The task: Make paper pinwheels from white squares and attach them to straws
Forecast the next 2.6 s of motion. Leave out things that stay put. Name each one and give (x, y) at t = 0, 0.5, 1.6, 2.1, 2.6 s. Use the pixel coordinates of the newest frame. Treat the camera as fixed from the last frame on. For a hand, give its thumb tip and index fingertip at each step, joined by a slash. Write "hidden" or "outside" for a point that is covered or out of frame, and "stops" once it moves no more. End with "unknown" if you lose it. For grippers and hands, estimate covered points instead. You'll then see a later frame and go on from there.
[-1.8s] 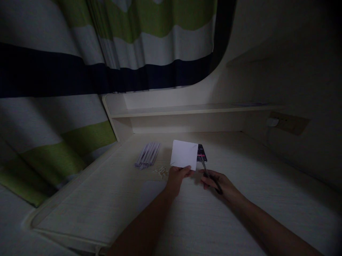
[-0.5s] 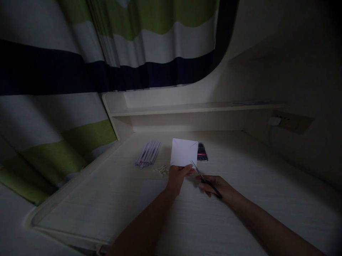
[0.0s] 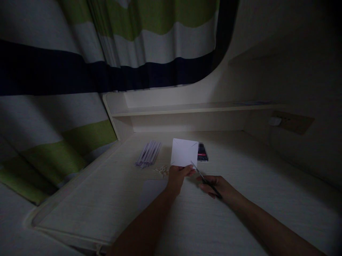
left hand: (194, 165)/(194, 168) (194, 166)/(195, 169) (197, 169)/(196, 167) (198, 170)/(197, 168) (178, 156)/(181, 156)

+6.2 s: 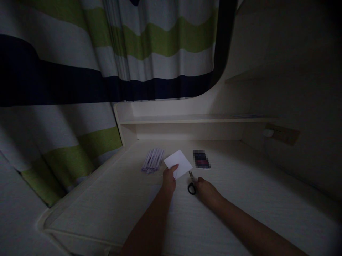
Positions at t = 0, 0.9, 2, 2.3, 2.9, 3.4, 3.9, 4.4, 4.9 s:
white paper pinwheel square: (178, 164) (203, 180) (201, 179) (201, 179) (201, 178) (204, 182) stops
left hand: (179, 165)/(178, 162) (202, 181)/(202, 177) (200, 178)/(200, 177) (202, 179)/(202, 175) (202, 180)/(201, 175) (205, 183)/(204, 179) (205, 183)/(203, 178) stops
right hand: (198, 188)/(195, 189) (213, 173)/(210, 173) (210, 182)/(202, 178) (210, 182)/(203, 178) (212, 179)/(206, 175) (205, 181)/(206, 181) (206, 179)/(206, 181) stops

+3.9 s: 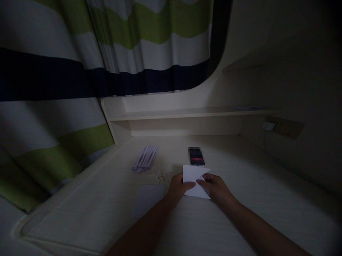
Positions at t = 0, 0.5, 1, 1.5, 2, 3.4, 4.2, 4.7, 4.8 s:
white paper pinwheel square: (196, 181) (196, 180) (196, 181) (196, 181) (196, 183) (196, 195) stops
left hand: (195, 184)/(194, 178) (195, 183)/(194, 177) (194, 182)/(193, 176) (195, 182)/(194, 176) (195, 184)/(194, 177) (196, 195)/(197, 186) (195, 192)/(197, 185) (196, 193)/(196, 184) (197, 195)/(195, 184)
right hand: (197, 180)/(197, 182) (197, 180)/(199, 182) (198, 180)/(197, 181) (197, 180)/(197, 183) (200, 174)/(202, 179) (203, 188)/(198, 190) (203, 190)/(196, 193) (205, 185)/(198, 185) (205, 177)/(199, 180)

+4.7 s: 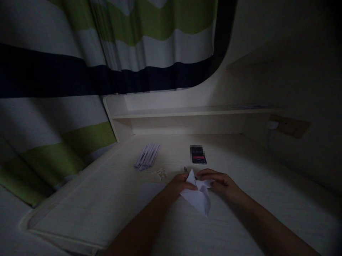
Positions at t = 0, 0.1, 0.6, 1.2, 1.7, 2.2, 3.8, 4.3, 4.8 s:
white paper pinwheel square: (198, 190) (199, 192) (200, 197) (199, 177) (197, 176) (197, 178) (199, 190) stops
left hand: (198, 190)/(198, 182) (199, 193)/(197, 182) (201, 199)/(199, 182) (196, 177)/(195, 171) (198, 179)/(199, 177) (197, 181)/(198, 178) unknown
right hand: (208, 182)/(200, 182) (207, 175)/(201, 178) (203, 195)/(200, 194) (204, 178)/(204, 177) (201, 178)/(204, 180) (208, 170)/(205, 171) (207, 187)/(198, 189) stops

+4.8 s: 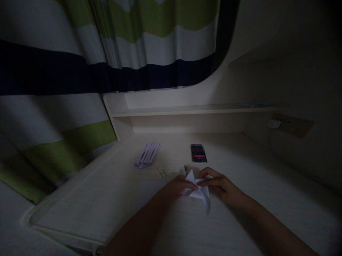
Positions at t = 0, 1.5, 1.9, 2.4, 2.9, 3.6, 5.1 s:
white paper pinwheel square: (199, 188) (199, 175) (197, 175) (201, 186) (201, 189) stops
right hand: (206, 185)/(197, 187) (201, 177)/(200, 177) (200, 178)/(200, 180) (208, 168)/(207, 166) (204, 179)/(203, 179) (208, 188)/(200, 191) (205, 187)/(198, 192)

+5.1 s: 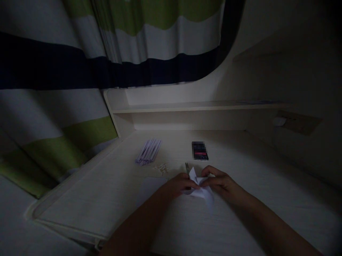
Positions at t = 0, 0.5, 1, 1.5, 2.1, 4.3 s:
white paper pinwheel square: (200, 187) (198, 176) (198, 176) (198, 178) (201, 191) hidden
black-handled scissors: (188, 169) (188, 169) (188, 169) (188, 169) (188, 169) (205, 183)
left hand: (199, 188)/(198, 184) (197, 177)/(197, 176) (198, 178)/(198, 177) (199, 179)/(199, 179) (188, 167)/(194, 186) unknown
right hand: (207, 185)/(199, 189) (207, 168)/(206, 167) (199, 178)/(198, 177) (201, 178)/(199, 178) (204, 191)/(201, 190) (212, 185)/(204, 176)

